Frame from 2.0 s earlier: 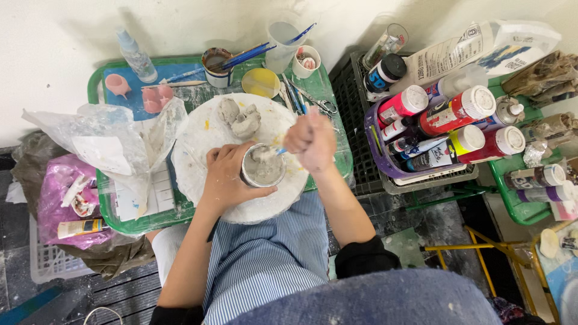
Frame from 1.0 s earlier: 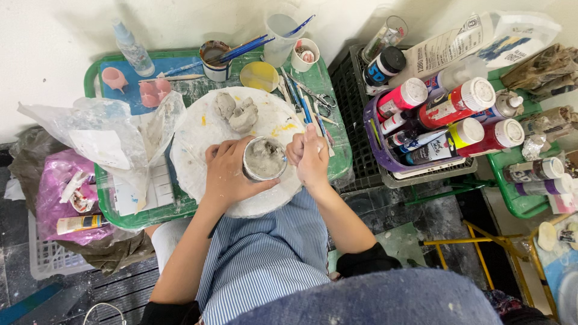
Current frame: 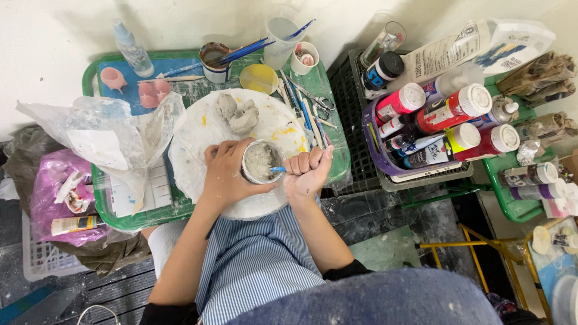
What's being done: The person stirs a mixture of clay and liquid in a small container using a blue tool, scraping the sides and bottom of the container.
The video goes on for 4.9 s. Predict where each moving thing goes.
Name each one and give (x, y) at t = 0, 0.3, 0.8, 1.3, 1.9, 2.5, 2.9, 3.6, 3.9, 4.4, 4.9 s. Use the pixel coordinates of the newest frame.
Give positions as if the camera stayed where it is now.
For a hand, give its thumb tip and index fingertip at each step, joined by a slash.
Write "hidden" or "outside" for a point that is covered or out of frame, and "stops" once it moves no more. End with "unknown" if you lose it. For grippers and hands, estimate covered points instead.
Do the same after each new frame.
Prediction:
blue-handled stirring tool: (282, 169) (274, 168) (281, 169) (274, 170) (269, 166) (292, 165) (268, 158) (276, 171) (282, 172) (283, 161) (281, 154)
right hand: (333, 147)/(315, 169) (318, 148)/(306, 171) (331, 134)/(318, 162) (317, 145)/(306, 169) (307, 143)/(291, 168) (355, 148)/(333, 169) (307, 138)/(300, 164) (311, 154)/(308, 179) (328, 152)/(316, 177) (325, 122)/(318, 150) (349, 148)/(321, 162)

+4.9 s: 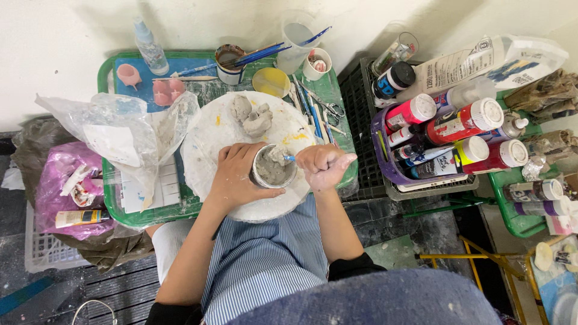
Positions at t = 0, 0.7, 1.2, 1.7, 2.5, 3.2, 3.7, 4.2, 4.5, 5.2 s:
blue-handled stirring tool: (291, 158) (289, 171) (301, 169) (287, 176) (311, 167) (289, 169) (292, 167) (286, 158) (282, 176) (291, 157)
right hand: (358, 156)/(329, 168) (339, 158)/(321, 180) (344, 136)/(329, 162) (335, 189)/(313, 198) (365, 169)/(344, 186) (327, 160)/(314, 182) (345, 153)/(326, 176) (325, 146)/(318, 169) (297, 187)/(295, 198) (334, 154)/(322, 173)

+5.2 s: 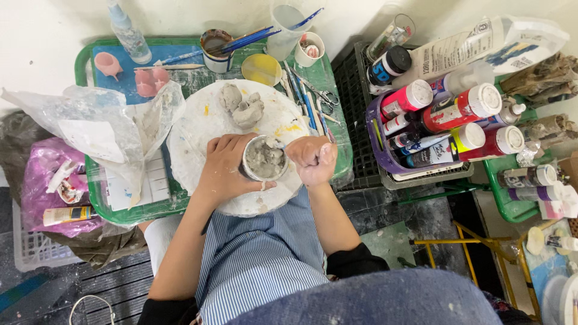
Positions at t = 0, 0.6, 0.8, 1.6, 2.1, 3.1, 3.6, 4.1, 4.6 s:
blue-handled stirring tool: (284, 148) (266, 160) (257, 160) (289, 157) (263, 173) (285, 154) (292, 177) (305, 168) (308, 158)
right hand: (329, 145)/(317, 165) (271, 135)/(279, 153) (260, 179)/(273, 185) (346, 140)/(318, 162) (271, 186)/(275, 197) (332, 183)/(316, 185) (311, 215)/(317, 211) (359, 153)/(345, 182) (365, 130)/(350, 157)

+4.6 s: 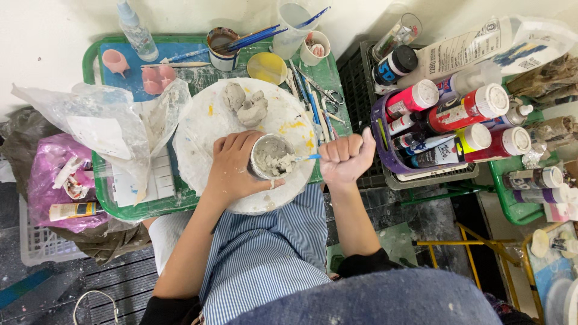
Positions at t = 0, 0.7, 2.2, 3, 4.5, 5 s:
blue-handled stirring tool: (312, 157) (297, 144) (290, 169) (273, 163) (283, 163) (313, 153)
right hand: (371, 130)/(355, 157) (352, 126)/(338, 152) (345, 132)/(326, 166) (284, 155)/(287, 155) (333, 158)/(308, 179) (378, 131)/(356, 154)

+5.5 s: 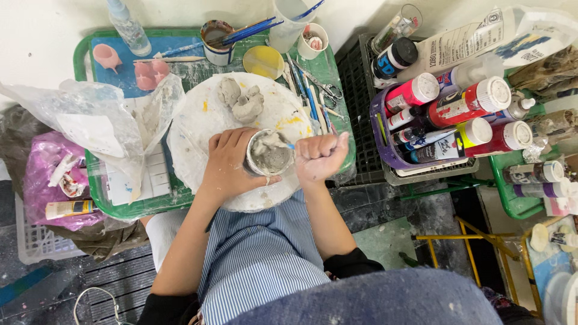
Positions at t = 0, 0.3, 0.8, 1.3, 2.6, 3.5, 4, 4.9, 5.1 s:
blue-handled stirring tool: (291, 146) (286, 156) (286, 163) (299, 159) (285, 162) (274, 132) (270, 158) (285, 165) (275, 173)
right hand: (349, 136)/(327, 157) (336, 150)/(319, 171) (334, 159)/(320, 181) (359, 142)/(338, 167) (332, 137)/(323, 167) (300, 78)/(305, 109) (289, 136)/(296, 163) (332, 135)/(321, 165) (303, 186)/(295, 194)

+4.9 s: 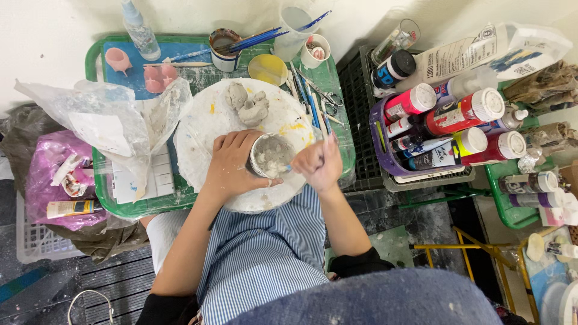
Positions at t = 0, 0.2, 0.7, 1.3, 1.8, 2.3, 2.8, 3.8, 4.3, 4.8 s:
blue-handled stirring tool: (289, 168) (279, 175) (280, 148) (302, 147) (311, 157) (319, 169) (314, 161) (326, 163) (309, 152) (319, 156)
right hand: (334, 139)/(323, 168) (307, 187)/(298, 195) (321, 128)/(305, 149) (358, 121)/(338, 144) (315, 162)/(315, 153) (326, 176)/(321, 167) (321, 166)/(315, 156) (337, 171)/(335, 162) (314, 157)/(313, 149) (328, 160)/(326, 154)

